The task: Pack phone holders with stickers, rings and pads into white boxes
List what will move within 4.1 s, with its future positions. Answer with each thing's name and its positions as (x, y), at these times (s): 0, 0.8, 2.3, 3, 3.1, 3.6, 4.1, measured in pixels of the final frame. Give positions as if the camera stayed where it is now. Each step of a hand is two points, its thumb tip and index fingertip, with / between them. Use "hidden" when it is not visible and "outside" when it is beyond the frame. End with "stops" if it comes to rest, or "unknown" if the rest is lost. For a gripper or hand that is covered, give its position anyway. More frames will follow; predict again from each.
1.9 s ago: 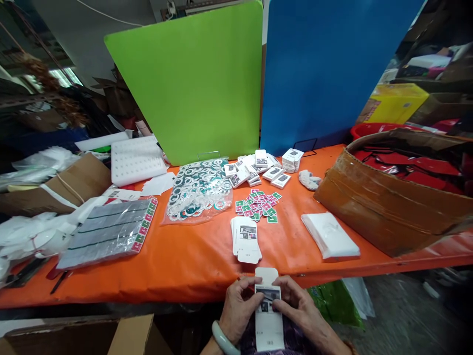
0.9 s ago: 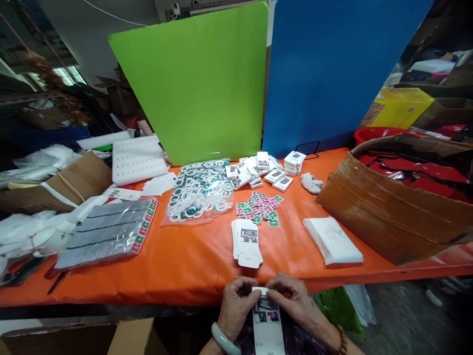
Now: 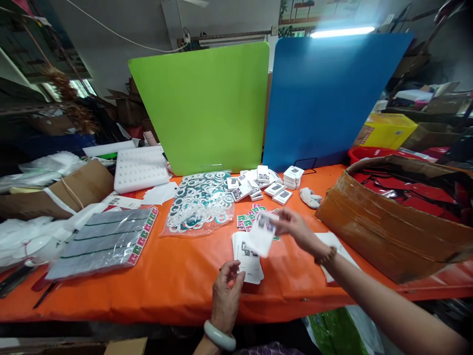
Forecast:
white printed paper box: (251, 262) (251, 259) (258, 295) (273, 353) stops
left hand: (244, 272)/(243, 266) (242, 270)/(240, 248) (253, 284)/(245, 268) (267, 317)/(266, 321) (266, 311)/(264, 320) (261, 313)/(261, 316) (263, 312)/(260, 318)
right hand: (270, 221)/(274, 219) (249, 246)/(252, 242) (266, 298)/(266, 290) (277, 325)/(284, 331) (274, 312)/(282, 320) (270, 314)/(270, 323) (264, 309)/(273, 317)

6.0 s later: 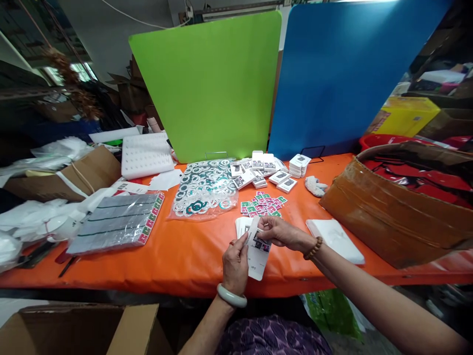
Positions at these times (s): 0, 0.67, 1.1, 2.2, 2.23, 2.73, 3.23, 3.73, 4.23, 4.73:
white printed paper box: (259, 250) (255, 258) (260, 274) (270, 307) (270, 309) (270, 304) (266, 292) (249, 149) hidden hidden
left hand: (246, 245)/(248, 232) (251, 249)/(252, 247) (254, 260)/(243, 248) (263, 283)/(261, 287) (263, 284)/(261, 288) (265, 280)/(260, 287) (266, 287)/(260, 290) (244, 247)/(241, 234) (249, 258)/(241, 235) (243, 240)/(245, 230)
right hand: (258, 236)/(264, 231) (260, 250)/(265, 239) (268, 279)/(267, 261) (270, 285)/(273, 293) (270, 286)/(273, 294) (267, 279)/(273, 287) (267, 295)/(271, 295) (254, 179)/(257, 178) (248, 232)/(247, 225) (256, 228)/(262, 223)

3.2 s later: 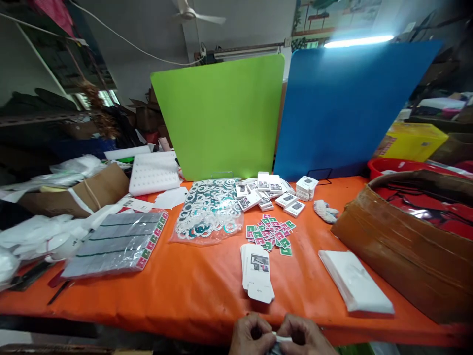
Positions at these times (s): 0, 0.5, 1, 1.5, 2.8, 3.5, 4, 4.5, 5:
white printed paper box: (278, 347) (258, 174) hidden hidden hidden hidden hidden hidden hidden
white printed paper box: (259, 274) (259, 274) (258, 275) (265, 277) (265, 322) outside outside outside (282, 314)
left hand: (276, 335)/(269, 338) (250, 281)/(246, 263) (255, 293)/(246, 264) (249, 272)/(251, 259) (260, 305)/(245, 278) (273, 327)/(266, 332) (267, 336)/(265, 338) (268, 332)/(265, 337) (259, 296)/(255, 294)
right hand: (277, 348)/(283, 347) (262, 203)/(264, 202) (254, 260)/(253, 253) (264, 259)/(270, 254) (275, 322)/(272, 294) (281, 330)/(285, 340) (278, 336)/(279, 348) (273, 329)/(279, 341) (277, 280)/(285, 278)

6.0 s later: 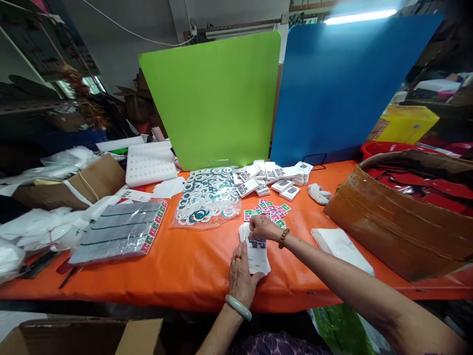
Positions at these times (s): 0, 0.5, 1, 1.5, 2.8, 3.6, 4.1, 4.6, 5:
white printed paper box: (258, 250) (269, 266) (271, 265) (267, 274) (274, 313) (270, 305) (272, 309) (271, 326) (273, 291)
left hand: (258, 273)/(245, 243) (256, 255)/(255, 242) (254, 267)/(252, 251) (255, 265)/(254, 249) (271, 312)/(266, 295) (263, 298)/(261, 302) (266, 297)/(262, 302) (269, 308)/(261, 311) (257, 273)/(256, 272)
right hand: (254, 238)/(254, 234) (264, 247)/(270, 242) (258, 244)/(265, 243) (265, 257)/(268, 248) (280, 316)/(275, 297) unknown

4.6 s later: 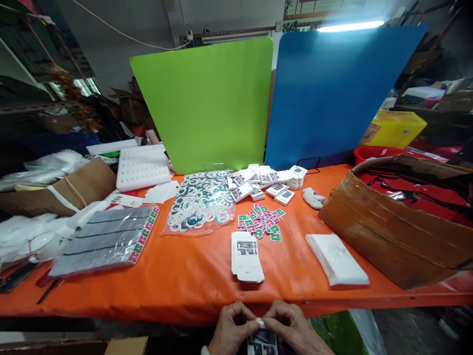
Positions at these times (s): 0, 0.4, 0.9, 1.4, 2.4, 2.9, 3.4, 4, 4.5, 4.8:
white printed paper box: (262, 343) (265, 304) (262, 169) hidden hidden hidden hidden hidden hidden hidden
white printed paper box: (248, 257) (248, 257) (248, 257) (251, 261) outside outside outside outside outside outside
left hand: (261, 323)/(253, 326) (249, 285)/(248, 283) (247, 277)/(242, 259) (246, 276)/(242, 255) (246, 294)/(257, 285) (265, 309)/(260, 292) unknown
right hand: (263, 320)/(267, 331) (265, 269)/(271, 272) (247, 241)/(247, 239) (244, 245)/(242, 234) (261, 290)/(268, 287) (258, 302)/(262, 297) (256, 298)/(264, 297) (277, 328)/(276, 313) (260, 309)/(263, 305) (260, 315)/(264, 324)

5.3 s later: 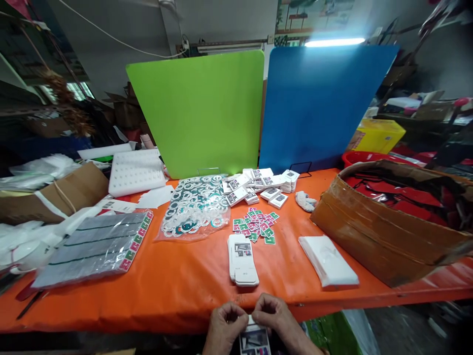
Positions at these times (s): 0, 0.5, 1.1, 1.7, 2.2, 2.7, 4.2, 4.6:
white printed paper box: (255, 343) (254, 328) hidden hidden hidden hidden hidden hidden
white printed paper box: (245, 260) (245, 260) (245, 260) (245, 266) (243, 278) (250, 304) (256, 340) (254, 351)
left hand: (250, 316)/(245, 323) (247, 314)/(245, 315) (240, 282)/(237, 264) (246, 289)/(237, 265) (235, 274)/(236, 259) (249, 294)/(244, 272) (253, 310)/(246, 303) (250, 318)/(247, 323)
right hand: (252, 315)/(260, 319) (256, 327)/(258, 320) (242, 239)/(241, 236) (245, 252)/(243, 247) (250, 263)/(256, 258) (248, 288)/(252, 285) (257, 314)/(259, 303) (257, 322)/(258, 331)

